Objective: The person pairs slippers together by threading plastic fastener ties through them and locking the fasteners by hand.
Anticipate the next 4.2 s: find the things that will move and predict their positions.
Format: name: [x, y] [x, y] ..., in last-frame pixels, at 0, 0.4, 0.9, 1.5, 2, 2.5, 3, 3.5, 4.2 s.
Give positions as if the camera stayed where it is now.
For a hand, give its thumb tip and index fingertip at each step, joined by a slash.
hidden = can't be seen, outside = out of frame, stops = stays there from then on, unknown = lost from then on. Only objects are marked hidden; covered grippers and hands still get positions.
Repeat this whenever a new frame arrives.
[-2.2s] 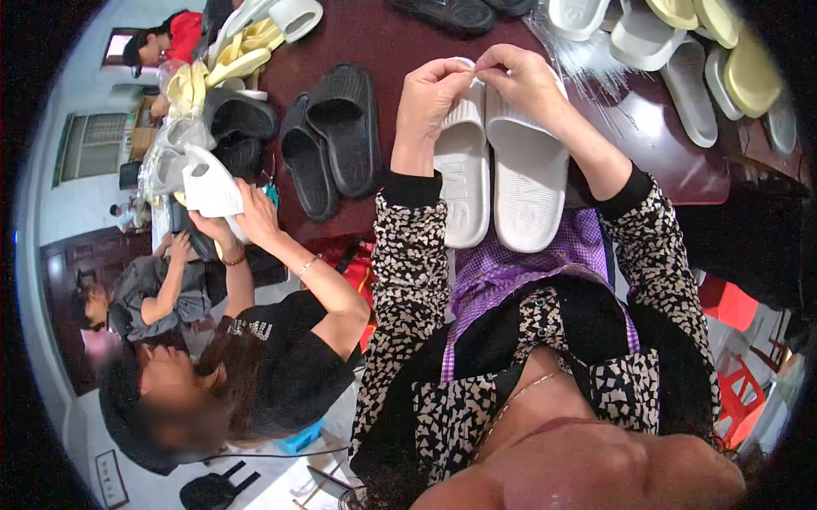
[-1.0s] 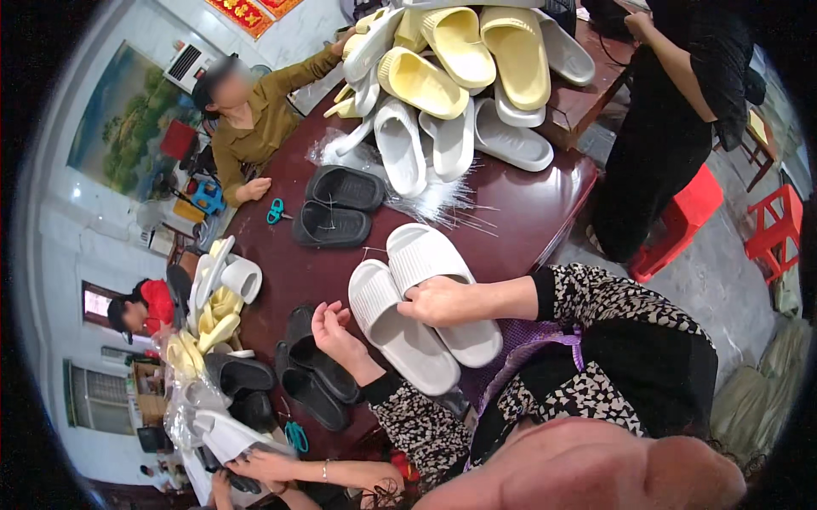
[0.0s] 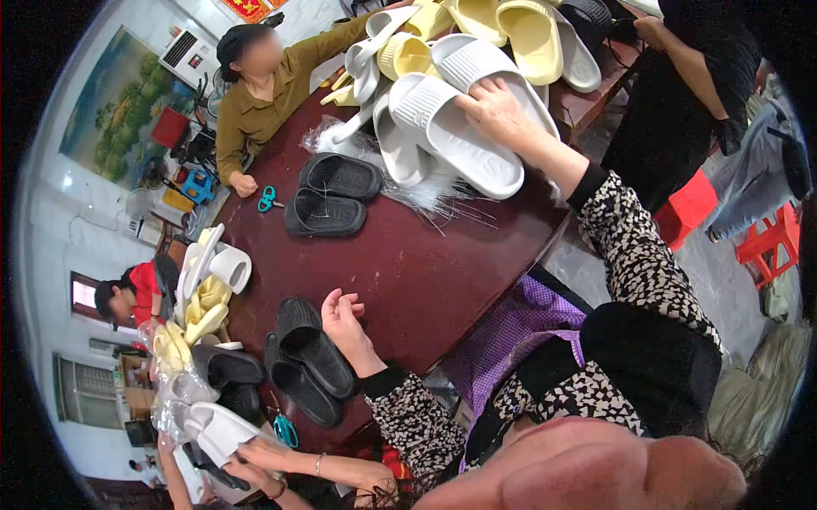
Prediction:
white ribbed slipper: [454, 135] [455, 112] [456, 118] [483, 138] stops
white ribbed slipper: [495, 92] [500, 69] [496, 68] [510, 79] stops
black slipper: [300, 385] [300, 385] [300, 385] [300, 385] [300, 385] [300, 385] [303, 397] [339, 314] [365, 330]
black slipper: [314, 347] [314, 347] [314, 347] [314, 347] [314, 347] [314, 347] [314, 364] [382, 282] [393, 283]
left hand: [341, 296]/[339, 290] [346, 299]/[345, 292] [348, 303]/[347, 296] [351, 290]/[350, 285] [351, 302]/[350, 295] [327, 362]/[315, 359] [303, 359]/[289, 362] [368, 285]/[345, 283] [412, 295]/[399, 285]
right hand: [472, 110]/[463, 103] [465, 78]/[456, 72] [474, 98]/[461, 84] [453, 134]/[442, 123] [378, 249]/[369, 249] [395, 294]/[380, 297] [392, 274]/[378, 275] [406, 211]/[397, 206] [468, 215]/[461, 213]

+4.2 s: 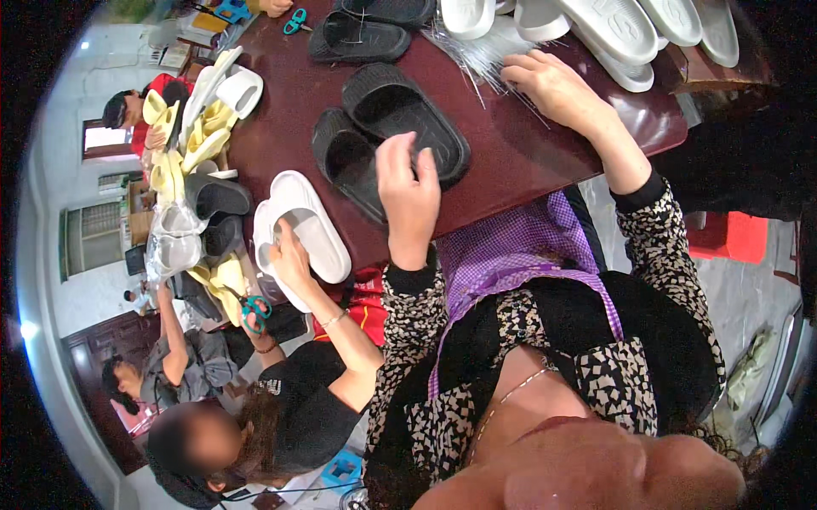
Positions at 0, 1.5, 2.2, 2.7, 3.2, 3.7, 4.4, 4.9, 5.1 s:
black slipper: [406, 121] [406, 121] [406, 121] [406, 121] [406, 121] [406, 121] [422, 151] [425, 166] [425, 166]
clear plastic fastener tie: hidden [516, 174] [449, 218] [450, 221] [421, 172] [402, 139] [411, 132] [415, 136] [342, 92]
left hand: [423, 153]/[410, 136] [493, 201]/[489, 191] [439, 251]/[436, 246] [433, 244]/[428, 240] [418, 193]/[413, 195] [391, 157]/[387, 162] [398, 153]/[393, 161] [406, 157]/[400, 164] [407, 157]/[401, 163]
right hand: [526, 88]/[519, 82] [554, 147]/[547, 137] [469, 167]/[447, 168] [452, 184]/[443, 186] [412, 150]/[405, 149] [391, 98]/[380, 91] [381, 92]/[381, 87] [378, 84]/[373, 80] [365, 87]/[359, 83]

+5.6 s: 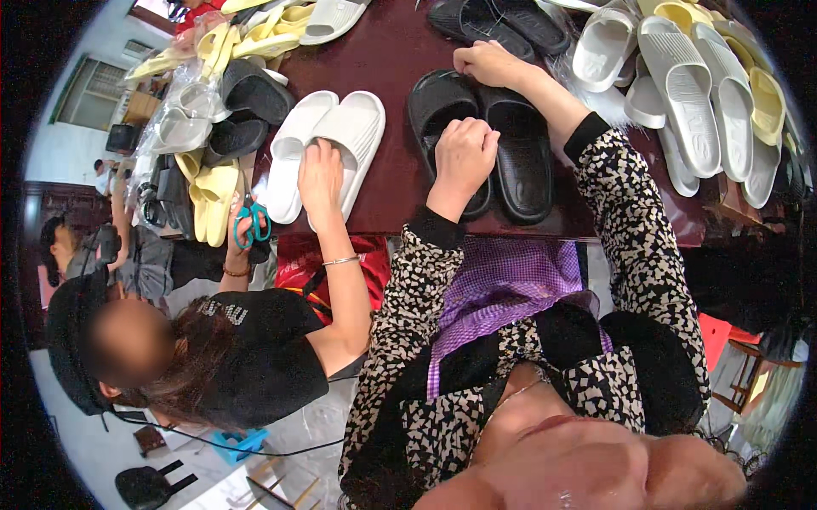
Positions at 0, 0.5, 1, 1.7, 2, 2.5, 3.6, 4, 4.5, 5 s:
black slipper: [440, 121] [476, 146] [507, 130] [505, 134] [504, 136] [503, 133] [484, 141] [472, 132] [495, 131] [635, 36]
black slipper: [517, 150] [524, 149] [536, 158] [537, 163] [537, 164] [541, 161] [533, 158] [538, 152] [557, 148] [688, 90]
clear plastic fastener tie: [453, 74] [476, 58] [515, 43] [509, 65] [508, 63] [511, 65] [500, 63] [518, 66] [534, 69] hidden
left hand: [494, 135]/[487, 136] [475, 82]/[472, 68] [493, 69]/[493, 69] [490, 64]/[495, 67] [489, 67]/[495, 68] [491, 71]/[495, 70] [480, 69]/[484, 64] [424, 77]/[423, 71] [438, 69]/[440, 68] [447, 73]/[449, 74]
right hand: [466, 68]/[459, 64] [485, 69]/[482, 63] [514, 62]/[510, 60] [511, 78]/[507, 74] [510, 77]/[507, 74] [512, 74]/[510, 73] [506, 74]/[503, 68] [534, 127]/[525, 106] [515, 132]/[519, 124] [668, 28]/[672, 27]

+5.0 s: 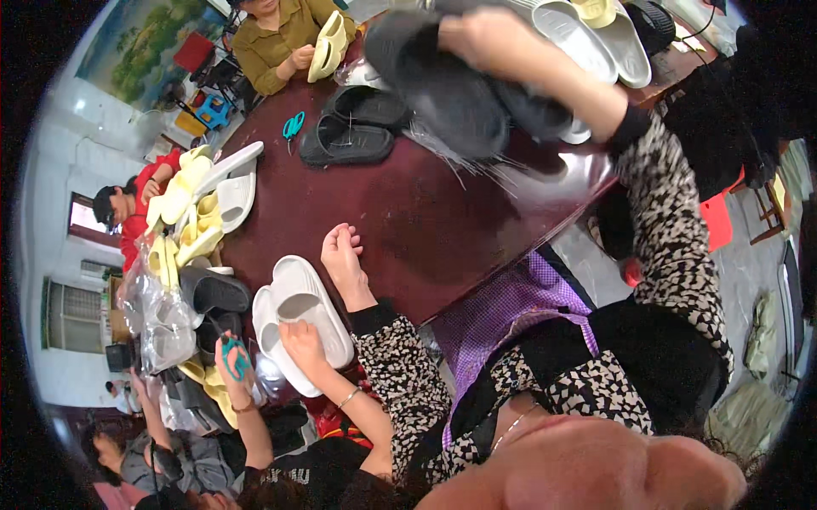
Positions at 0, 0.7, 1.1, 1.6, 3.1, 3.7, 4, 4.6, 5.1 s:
black slipper: [437, 87] hidden hidden hidden [599, 24] stops
clear plastic fastener tie: hidden hidden hidden hidden [483, 246] [431, 249] [438, 264] [451, 294] [457, 294]
left hand: [343, 224]/[347, 221] [361, 222]/[362, 219] [363, 223]/[362, 221] [362, 226]/[360, 224] [478, 273]/[481, 273] [418, 297]/[416, 294] [419, 313]/[419, 310] [437, 299]/[441, 297] [426, 326]/[422, 323]
right hand: [460, 42]/[463, 35] [506, 130]/[503, 114] [491, 168]/[489, 154] [504, 169]/[497, 160] [486, 193]/[463, 171] [473, 172]/[452, 149] [472, 171]/[452, 150] [465, 276]/[443, 268] [494, 258]/[481, 248]

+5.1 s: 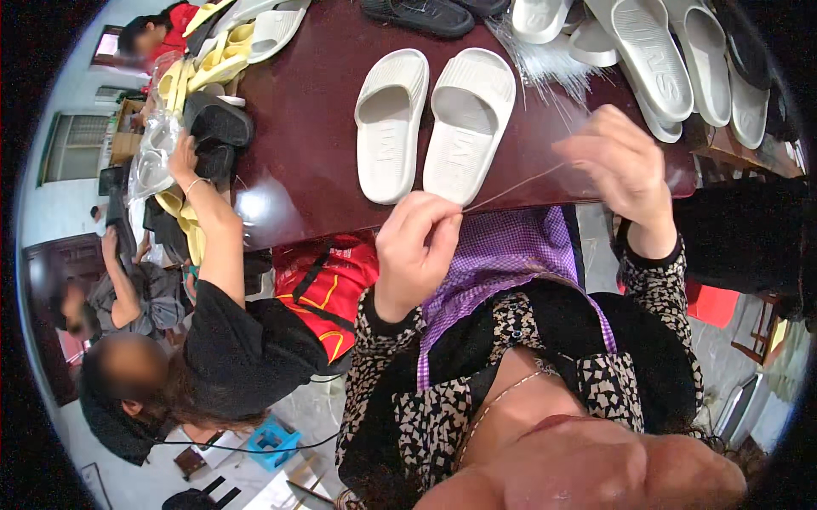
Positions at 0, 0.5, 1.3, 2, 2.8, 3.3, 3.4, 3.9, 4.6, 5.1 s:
clear plastic fastener tie: [513, 187] [485, 226] [470, 140] [484, 108] [470, 107] [464, 91] [463, 87] [442, 35] [434, 48] [424, 35]
left hand: [454, 211]/[453, 206] [426, 227]/[426, 225] [458, 169]/[451, 170] [451, 129]/[443, 135] [445, 133]/[437, 136] [432, 115]/[425, 118] [427, 112]/[421, 114] [417, 111]/[413, 109] [431, 115]/[429, 115] [428, 111]/[426, 109]
right hand: [574, 169]/[567, 149] [519, 178]/[514, 171] [506, 128]/[499, 125] [528, 56]/[519, 52] [506, 59]/[490, 56] [494, 46]/[486, 42] [491, 39]/[486, 33] [436, 33]/[432, 30] [439, 48]/[434, 48] [428, 37]/[424, 34]

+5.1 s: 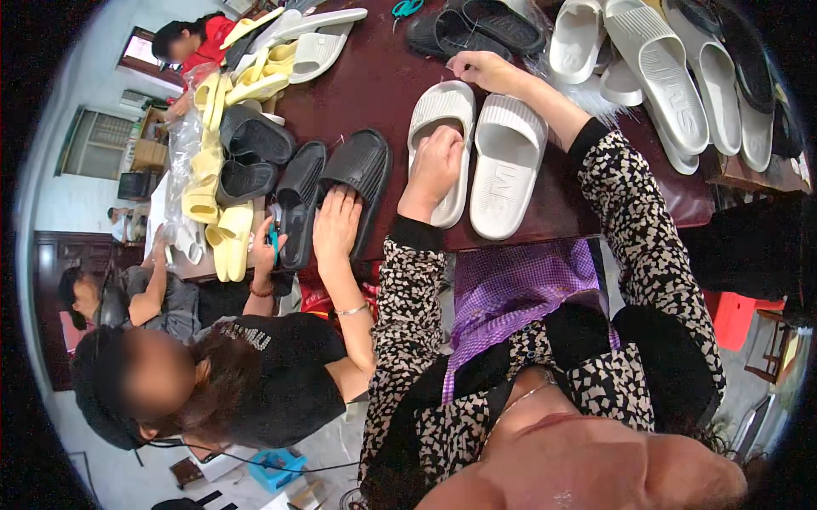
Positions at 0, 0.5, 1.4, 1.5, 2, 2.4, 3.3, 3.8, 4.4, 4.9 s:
off-white ribbed slipper: [440, 148] [440, 152] [466, 142] [470, 137] [478, 121] stops
off-white ribbed slipper: [507, 163] [507, 163] [515, 158] [517, 154] [523, 146] stops
clear plastic fastener tie: [457, 73] [449, 88] [486, 69] [484, 66] [498, 59] [499, 62] [498, 66] [497, 70] stops
left hand: [460, 143]/[458, 141] [461, 146]/[459, 145] [488, 79]/[491, 76] [489, 76]/[491, 74] [488, 65]/[491, 68] [493, 65]/[493, 66] [491, 66]/[495, 66] [488, 67]/[495, 68] [491, 70]/[497, 72] [492, 75]/[497, 75]
right hand: [459, 74]/[455, 72] [459, 85]/[455, 84] [490, 68]/[489, 65] [492, 63]/[490, 59] [510, 73]/[506, 72] [512, 72]/[505, 70] [510, 75]/[505, 73] [507, 77]/[503, 75] stops

